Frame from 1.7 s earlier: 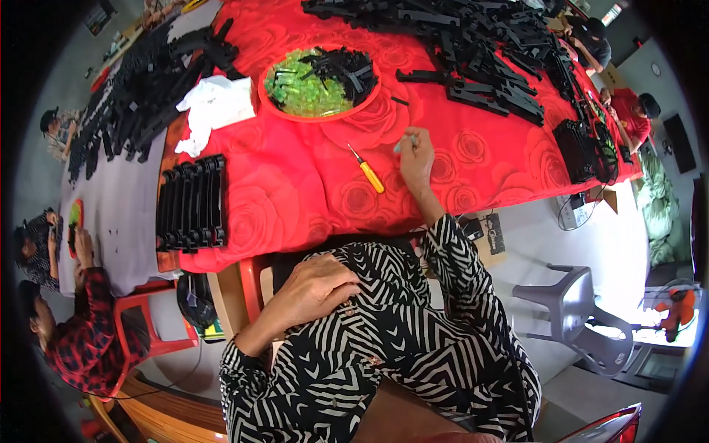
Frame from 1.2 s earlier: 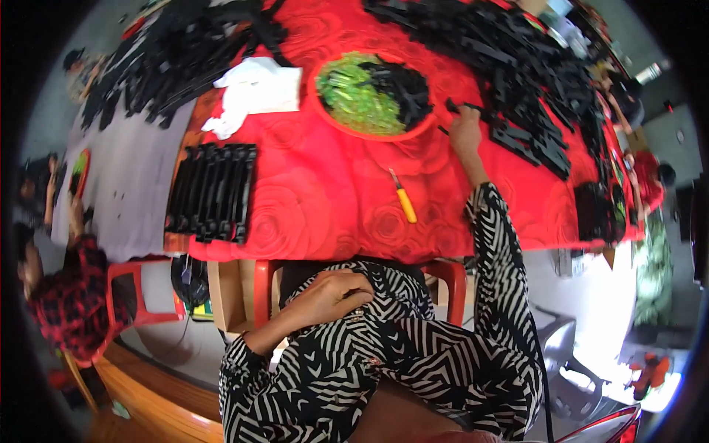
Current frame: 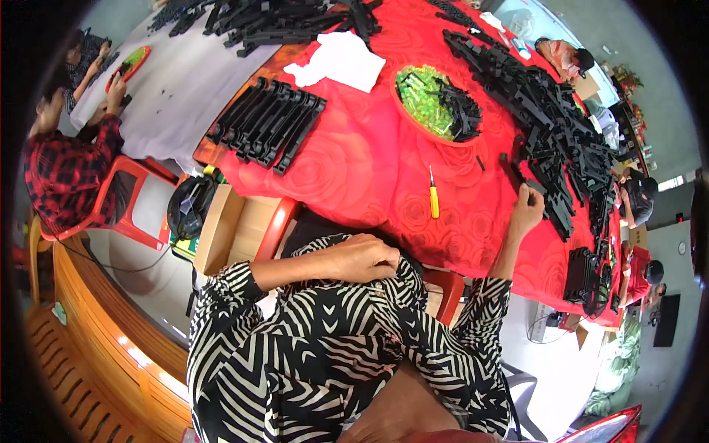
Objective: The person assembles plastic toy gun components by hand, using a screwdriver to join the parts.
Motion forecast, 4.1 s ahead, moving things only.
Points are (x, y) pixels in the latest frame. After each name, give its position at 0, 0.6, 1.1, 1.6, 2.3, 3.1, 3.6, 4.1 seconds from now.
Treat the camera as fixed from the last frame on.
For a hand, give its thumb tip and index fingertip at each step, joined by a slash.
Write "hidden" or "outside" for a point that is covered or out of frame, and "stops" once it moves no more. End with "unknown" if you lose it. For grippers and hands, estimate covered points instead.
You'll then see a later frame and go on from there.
long black plastic housing: (517, 177) (438, 188) (374, 163) (374, 171) (377, 173) (375, 169) (379, 165) (370, 179)
yellow-handled screwdriver: (433, 197) (433, 197) (433, 197) (436, 193) (474, 169) hidden hidden (478, 194)
small translucent green vial: hidden hidden hidden hidden hidden hidden (427, 95) (395, 186)
left hand: (390, 275)/(388, 270) (375, 201)/(376, 135) (349, 179)/(341, 163) (342, 186)/(339, 169) (347, 188)/(344, 171) (346, 194)/(342, 173) (345, 193)/(344, 173) (328, 204)/(332, 185)
right hand: (524, 188)/(526, 189) (499, 211)/(493, 198) (451, 179)/(452, 170) (432, 200)/(443, 195) (467, 165)/(477, 161) (416, 89)/(416, 88) (424, 94)/(432, 93) (402, 193)/(405, 185)

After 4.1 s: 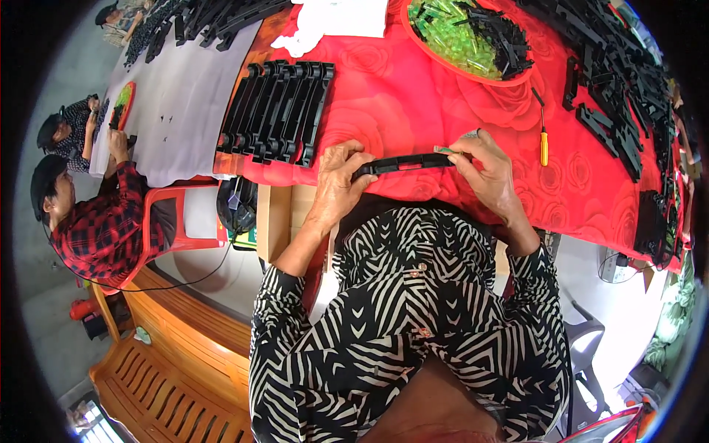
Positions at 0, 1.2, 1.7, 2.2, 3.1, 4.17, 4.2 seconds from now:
long black plastic housing: (408, 163) (403, 165) (402, 169) (405, 171) (406, 170) (407, 191) (407, 191)
small translucent green vial: (443, 151) (405, 162) (405, 168) (406, 169) (406, 172) (408, 194) (409, 194)
left hand: (372, 180)/(371, 159) (394, 188)/(391, 167) (387, 191)/(377, 161) (395, 192)/(401, 176) (391, 182)/(386, 159) (396, 216)/(405, 197) (396, 217)/(405, 198)
right hand: (453, 157)/(455, 149) (420, 168)/(421, 159) (420, 173)/(423, 165) (427, 180)/(422, 171) (428, 187)/(422, 165) (435, 198)/(425, 187) (434, 198)/(424, 188)

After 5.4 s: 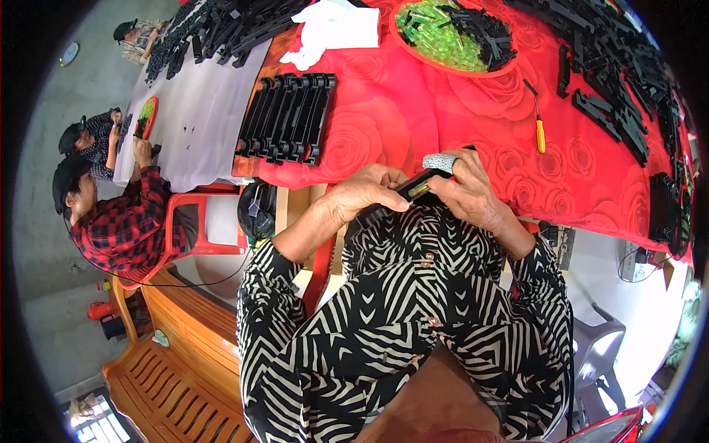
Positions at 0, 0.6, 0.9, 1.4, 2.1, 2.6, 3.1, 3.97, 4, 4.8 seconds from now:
long black plastic housing: (419, 185) (415, 168) (418, 158) (423, 159) (422, 159) (406, 150) (408, 149) (411, 143) stops
small translucent green vial: (419, 189) (419, 171) (418, 161) (422, 163) hidden hidden hidden hidden hidden hidden
left hand: (406, 207)/(414, 192) (404, 180)/(406, 156) (402, 172)/(408, 152) (402, 170)/(413, 161) (406, 169)/(413, 163) (391, 162)/(398, 154) (394, 162)/(395, 153) (397, 163)/(385, 143) stops
right hand: (439, 189)/(434, 181) (440, 177)/(435, 168) (433, 167)/(431, 158) (435, 170)/(433, 161) (437, 170)/(436, 163) (419, 159)/(420, 153) (419, 154)/(423, 137) (445, 69)/(443, 64) (446, 62)/(445, 57) (431, 35)/(423, 32)

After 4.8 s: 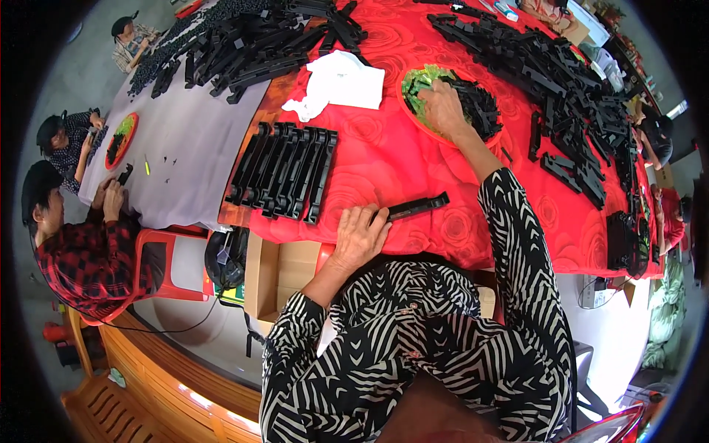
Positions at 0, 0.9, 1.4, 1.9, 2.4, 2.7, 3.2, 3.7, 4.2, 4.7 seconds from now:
long black plastic housing: (408, 209) (406, 207) (405, 211) (407, 211) (406, 209) (399, 209) (414, 206) (419, 219) (423, 223) (446, 252)
small translucent green vial: hidden hidden hidden hidden hidden hidden (408, 211) (413, 224) (417, 229) hidden
small black plastic strip: hidden hidden (415, 119) (408, 230) (426, 216) (426, 214) (438, 219) (452, 214) (467, 209) (478, 209)
left hand: (387, 224)/(384, 209) (385, 222)/(383, 207) (378, 208)/(369, 191) (395, 235)/(393, 235) (384, 222)/(370, 197) (379, 225)/(371, 204) (399, 233)/(386, 213) (415, 250)/(406, 232) (410, 238)/(399, 240) (434, 260)/(422, 262)
right hand: (427, 103)/(420, 98) (415, 102)/(412, 94) (425, 130)/(429, 125) (414, 234)/(418, 228) (434, 216)/(436, 211) (433, 212)/(435, 205) (447, 216)/(450, 210) (450, 213)/(454, 207) (485, 204)/(492, 200) (494, 197)/(484, 195)

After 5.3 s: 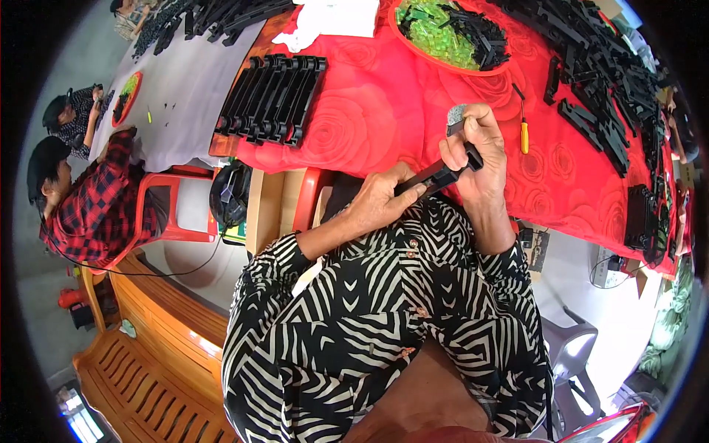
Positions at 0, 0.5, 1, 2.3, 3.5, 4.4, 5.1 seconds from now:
long black plastic housing: (432, 178) (427, 175) (432, 176) (432, 185) (419, 147) (405, 146) (389, 144)
small translucent green vial: hidden hidden (425, 181) hidden (413, 156) (399, 149) (387, 148)
small black plastic strip: (455, 127) (440, 127) (455, 112) (448, 132) (449, 141) (435, 139) (452, 152)
left hand: (422, 191)/(410, 191) (419, 185)/(415, 178) (412, 190)/(415, 181) (419, 194)/(419, 180) (400, 169)/(398, 169) (380, 154)/(380, 140) (369, 159)/(360, 128)
right hand: (476, 122)/(470, 119) (460, 122)/(459, 119) (473, 110)/(470, 108) (471, 126)/(469, 125) (463, 130)/(467, 128) (453, 130)/(457, 128) (467, 151)/(474, 147)

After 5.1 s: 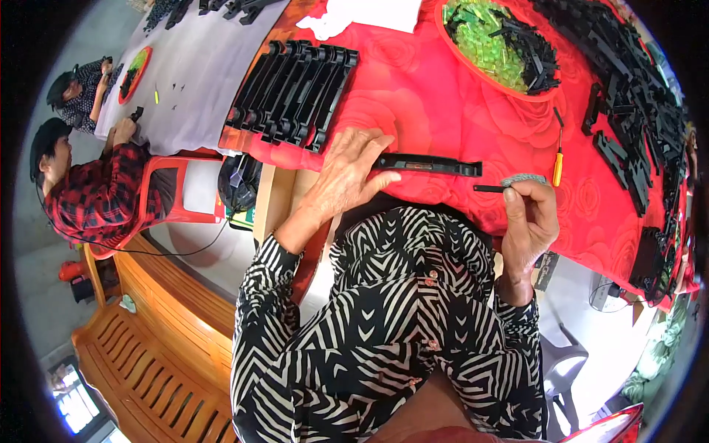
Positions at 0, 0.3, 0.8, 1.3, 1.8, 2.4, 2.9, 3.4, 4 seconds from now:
long black plastic housing: (421, 165) (421, 168) (422, 171) (427, 178) (441, 187) (439, 188) (442, 175) (446, 163) (447, 167)
small translucent green vial: (418, 166) (418, 169) (416, 172) (422, 181) hidden hidden hidden hidden hidden
small black plastic strip: (490, 188) (485, 177) (467, 175) (452, 184) (439, 198) (436, 198) hidden hidden hidden
left hand: (397, 176)/(390, 140) (390, 187)/(384, 145) (395, 185)/(391, 154) (406, 201)/(399, 174) (430, 220)/(428, 192) (424, 197)/(424, 190) (424, 188)/(422, 184) (418, 184)/(416, 169) (427, 189)/(423, 178)
right hand: (505, 190)/(514, 187) (498, 181)/(506, 177) (478, 175)/(486, 171) (467, 179)/(472, 178) (456, 190)/(461, 186) (447, 191)/(452, 187) (456, 171)/(503, 134) (446, 165)/(474, 145) (445, 168)/(462, 157)

